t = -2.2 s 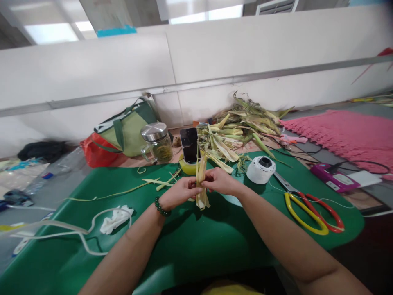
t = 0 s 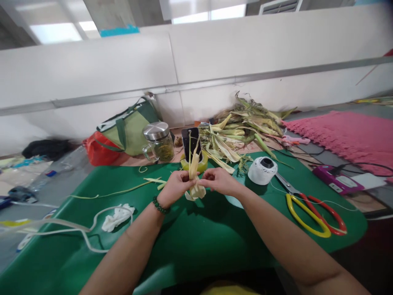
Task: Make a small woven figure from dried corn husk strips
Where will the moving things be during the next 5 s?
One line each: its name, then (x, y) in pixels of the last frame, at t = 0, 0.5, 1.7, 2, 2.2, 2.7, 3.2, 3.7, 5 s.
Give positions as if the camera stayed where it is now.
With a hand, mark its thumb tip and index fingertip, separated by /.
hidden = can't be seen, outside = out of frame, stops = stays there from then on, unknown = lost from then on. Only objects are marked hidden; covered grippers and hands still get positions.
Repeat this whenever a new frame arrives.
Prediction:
bundle of dried corn husk strips: (194, 177) (191, 175) (191, 175) (200, 184) (204, 190) (204, 191) (205, 194) (205, 196) (191, 198)
left hand: (201, 182)/(201, 178) (199, 178)/(198, 173) (199, 177)/(199, 174) (204, 193)/(204, 191) (206, 201)/(210, 198) (207, 201)/(209, 199) (205, 205)/(210, 202) (209, 208)/(212, 203) (208, 183)/(200, 191)
right hand: (197, 184)/(202, 183) (196, 189)/(204, 191) (195, 190)/(203, 194) (199, 186)/(199, 181) (200, 179)/(201, 180) (206, 183)/(199, 174) (203, 175)/(207, 176) (205, 172)/(208, 175) (200, 172)/(205, 178)

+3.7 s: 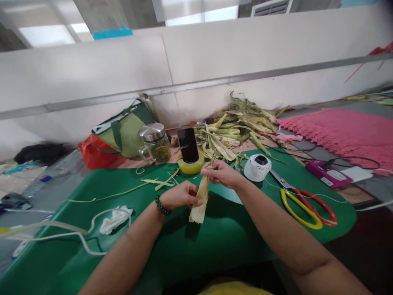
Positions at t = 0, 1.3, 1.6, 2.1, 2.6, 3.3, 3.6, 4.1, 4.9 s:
bundle of dried corn husk strips: (202, 194) (187, 197) (184, 195) (186, 196) (185, 195) (187, 198) (190, 197) (189, 199) (186, 200)
left hand: (206, 207)/(209, 201) (204, 182)/(197, 190) (198, 178)/(189, 186) (202, 180)/(196, 187) (201, 182)/(192, 189) (202, 180)/(200, 188) (200, 179)/(202, 187) (201, 178)/(203, 184) (201, 179)/(200, 184)
right hand: (200, 171)/(204, 174) (196, 171)/(201, 177) (224, 145)/(226, 150) (193, 182)/(192, 178) (216, 147)/(211, 157) (195, 175)/(199, 182) (194, 176)/(198, 180) (195, 176)/(198, 180) (195, 176)/(195, 173)

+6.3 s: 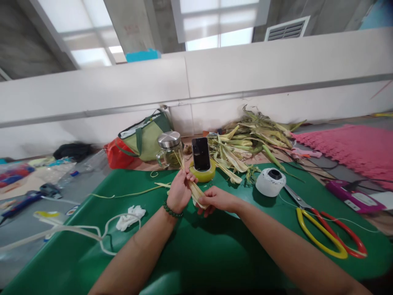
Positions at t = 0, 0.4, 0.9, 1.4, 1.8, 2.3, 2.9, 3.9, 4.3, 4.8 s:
bundle of dried corn husk strips: (192, 187) (197, 204) (190, 197) (191, 190) (192, 189) (197, 200) (190, 196) (191, 193) stops
thin white thread: (335, 220) (335, 220) (335, 220) (305, 201) (291, 192) (237, 206) (241, 177) (223, 186) (206, 185) (209, 185)
left hand: (187, 167)/(187, 172) (213, 189)/(205, 192) (201, 177)/(197, 184) (196, 170)/(190, 175) (199, 170)/(192, 177) (208, 179)/(208, 184) (206, 177)/(198, 181) (200, 175)/(196, 181) (206, 178)/(203, 187) (204, 176)/(203, 183)
right hand: (195, 200)/(198, 209) (203, 188)/(203, 183) (217, 191)/(214, 180) (334, 200)/(324, 199) (290, 195)/(284, 197) (256, 236)/(228, 205) (263, 178)/(257, 180) (236, 193)/(238, 196) (210, 187)/(212, 191) (214, 186)/(214, 189)

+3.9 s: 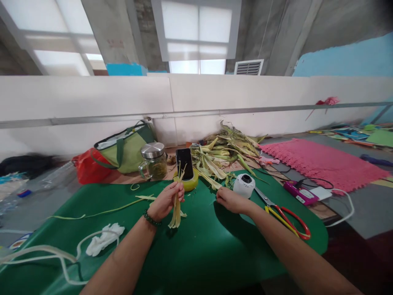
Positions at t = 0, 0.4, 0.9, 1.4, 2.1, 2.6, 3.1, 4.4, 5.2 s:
bundle of dried corn husk strips: (177, 202) (179, 205) (179, 203) (184, 213) (187, 215) (181, 208) (181, 208) (194, 219) (177, 207)
thin white thread: (206, 193) (190, 193) (194, 191) (198, 193) (203, 205) (195, 190) (196, 192) (202, 205) (192, 191)
left hand: (185, 183)/(181, 190) (191, 186)/(188, 195) (189, 184)/(188, 191) (198, 195)/(196, 202) (205, 212)/(200, 221) (193, 194)/(187, 204) (195, 197)/(191, 209) (198, 219)/(197, 227) (189, 187)/(190, 200)
right hand: (218, 199)/(220, 202) (195, 195)/(196, 199) (198, 193)/(198, 197) (198, 194)/(196, 198) (200, 199)/(199, 204) (193, 193)/(196, 197) (195, 193)/(197, 198) (203, 197)/(198, 201) (200, 192)/(193, 198)

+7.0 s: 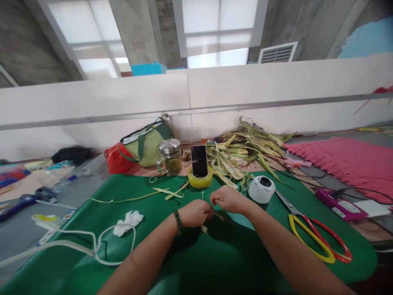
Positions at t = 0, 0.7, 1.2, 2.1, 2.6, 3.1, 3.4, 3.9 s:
bundle of dried corn husk strips: (206, 218) (196, 205) (199, 204) (202, 205) (198, 204) stops
thin white thread: (212, 206) (209, 191) (206, 186) (208, 187) (209, 185) (211, 187) (210, 186) (206, 189)
left hand: (209, 214)/(206, 218) (208, 190)/(204, 202) (207, 181)/(209, 186) (208, 183)/(207, 186) (207, 183)/(206, 184) (210, 186)/(209, 188) (209, 187)/(206, 194) (206, 188)/(205, 189)
right hand: (215, 201)/(212, 208) (213, 197)/(211, 204) (206, 189)/(203, 188) (208, 184)/(209, 192) (215, 174)/(219, 182) (214, 178)/(223, 187) (213, 178)/(219, 188) (208, 194)/(205, 192)

